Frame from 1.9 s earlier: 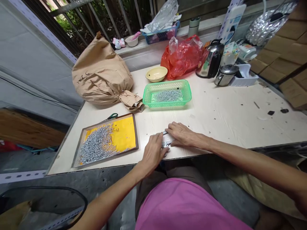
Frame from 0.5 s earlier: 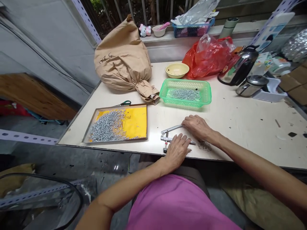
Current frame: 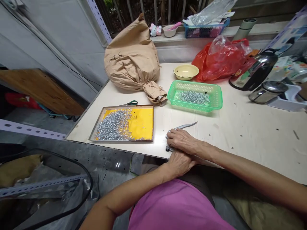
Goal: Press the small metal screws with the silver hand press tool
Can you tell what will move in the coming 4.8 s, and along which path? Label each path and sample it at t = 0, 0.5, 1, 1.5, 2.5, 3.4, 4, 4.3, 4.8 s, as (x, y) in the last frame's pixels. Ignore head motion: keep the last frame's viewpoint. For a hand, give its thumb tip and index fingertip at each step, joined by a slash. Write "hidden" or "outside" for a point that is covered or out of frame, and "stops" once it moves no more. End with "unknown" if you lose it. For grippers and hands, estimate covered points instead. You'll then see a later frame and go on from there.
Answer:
silver hand press tool: (177, 133) (178, 138) (177, 143) (177, 141) (179, 137) (179, 138) (178, 137) (179, 138) (188, 136)
left hand: (198, 161)/(196, 151) (208, 169)/(206, 157) (124, 123)/(124, 125) (126, 121)/(124, 123) (179, 142)/(174, 144) (177, 145)/(173, 149) (178, 145)/(173, 149) (176, 144)/(172, 150) (189, 142)/(190, 130)
right hand: (168, 145)/(167, 140) (171, 146)/(170, 148) (194, 95)/(195, 87) (185, 150)/(182, 145) (190, 141)/(186, 140) (190, 143)/(187, 140) (191, 143)/(188, 126) (190, 141)/(191, 132) (194, 144)/(193, 131)

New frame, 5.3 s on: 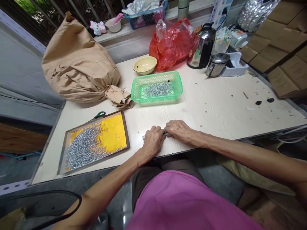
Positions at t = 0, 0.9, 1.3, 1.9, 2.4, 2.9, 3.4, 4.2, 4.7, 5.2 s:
silver hand press tool: (164, 134) (149, 142) (147, 148) (148, 147) (153, 140) (154, 140) (154, 139) (154, 141) (160, 139) (163, 136)
small metal screw: hidden hidden hidden hidden (143, 147) (148, 148) (149, 150) (150, 152) hidden hidden
left hand: (165, 136)/(164, 135) (178, 162)/(178, 152) (100, 152)/(103, 148) (96, 147)/(98, 148) (147, 148)/(147, 149) (152, 147)/(149, 152) (154, 149)/(149, 156) (153, 149)/(149, 158) (159, 147)/(158, 135) (162, 140)/(161, 136)
right hand: (167, 134)/(169, 134) (149, 147)/(151, 147) (139, 149)/(137, 151) (156, 139)/(152, 135) (170, 139)/(167, 142) (171, 140)/(169, 143) (170, 141)/(168, 143) (166, 143)/(160, 129) (164, 144)/(161, 133) (166, 137)/(167, 136)

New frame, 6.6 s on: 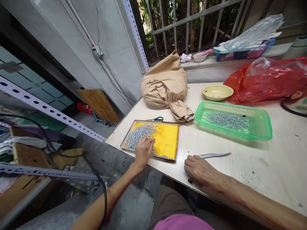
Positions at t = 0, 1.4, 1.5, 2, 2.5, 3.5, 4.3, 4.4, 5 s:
silver hand press tool: (199, 165) (202, 165) (203, 164) (202, 166) (202, 169) (202, 164) (201, 165) (201, 165) (214, 165)
left hand: (153, 142)/(155, 141) (197, 169)/(193, 170) (199, 171)/(193, 172) (197, 170)/(194, 173) (194, 170)/(191, 172) (196, 171)/(192, 174) (198, 172)/(190, 175) (197, 170)/(192, 171) (215, 172)/(214, 165)
right hand: (188, 169)/(189, 173) (223, 178)/(219, 180) (223, 179)/(219, 180) (220, 177)/(216, 176) (217, 177)/(213, 173) (218, 177)/(215, 175) (215, 176)/(216, 161) (215, 177)/(217, 162) (217, 172)/(220, 167)

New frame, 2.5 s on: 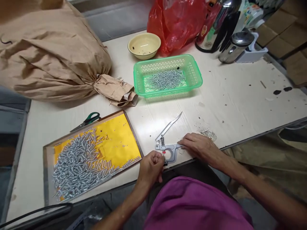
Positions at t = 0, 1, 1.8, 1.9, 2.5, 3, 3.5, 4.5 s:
silver hand press tool: (170, 146) (168, 143) (167, 144) (168, 144) (176, 135) (177, 135) (165, 139) (164, 145)
left hand: (165, 157)/(163, 161) (167, 158)/(166, 166) (169, 158)/(164, 166) (168, 158)/(164, 161) (181, 144)/(177, 137) (182, 143)/(176, 137) (179, 155)/(179, 153) (100, 145)/(103, 148)
right hand: (184, 148)/(179, 146) (185, 147)/(181, 146) (182, 147)/(177, 134) (182, 148)/(178, 135) (181, 142)/(181, 135) (181, 141)/(181, 135) (177, 124)/(172, 126) (181, 150)/(173, 145)

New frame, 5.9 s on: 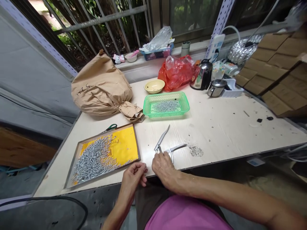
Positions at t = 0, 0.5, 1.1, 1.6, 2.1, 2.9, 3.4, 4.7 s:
silver hand press tool: (167, 148) (166, 151) (167, 150) (166, 150) (166, 152) (166, 154) (166, 154) (173, 144)
left hand: (147, 164)/(146, 168) (151, 164)/(151, 167) (165, 158)/(162, 162) (165, 157)/(161, 166) (165, 161)/(161, 169) (165, 163)/(161, 171) (164, 162)/(161, 169) (174, 146)/(172, 144)
right hand: (160, 168)/(157, 164) (164, 100)/(161, 99) (182, 151)/(178, 150) (179, 150)/(180, 152) (179, 152)/(179, 154) (174, 159)/(167, 140) (175, 155)/(171, 146) (175, 146)/(177, 142)

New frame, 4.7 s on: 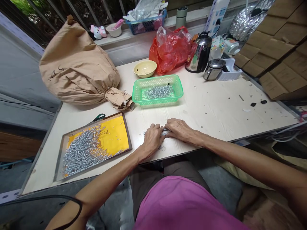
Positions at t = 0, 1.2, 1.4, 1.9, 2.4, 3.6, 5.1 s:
silver hand press tool: (164, 133) (148, 151) (146, 155) (149, 149) (154, 143) (158, 141) (158, 144)
small metal screw: hidden hidden hidden hidden hidden (149, 148) (152, 154)
left hand: (165, 135)/(163, 133) (93, 156)/(97, 152) (95, 154)/(99, 152) (97, 153)/(98, 155) (138, 153)/(137, 155) (150, 149)/(149, 150) (155, 152)/(149, 159)
right hand: (166, 134)/(168, 131) (145, 151)/(139, 154) (146, 115)/(140, 110) (164, 148)/(162, 144) (172, 142)/(169, 144) stops

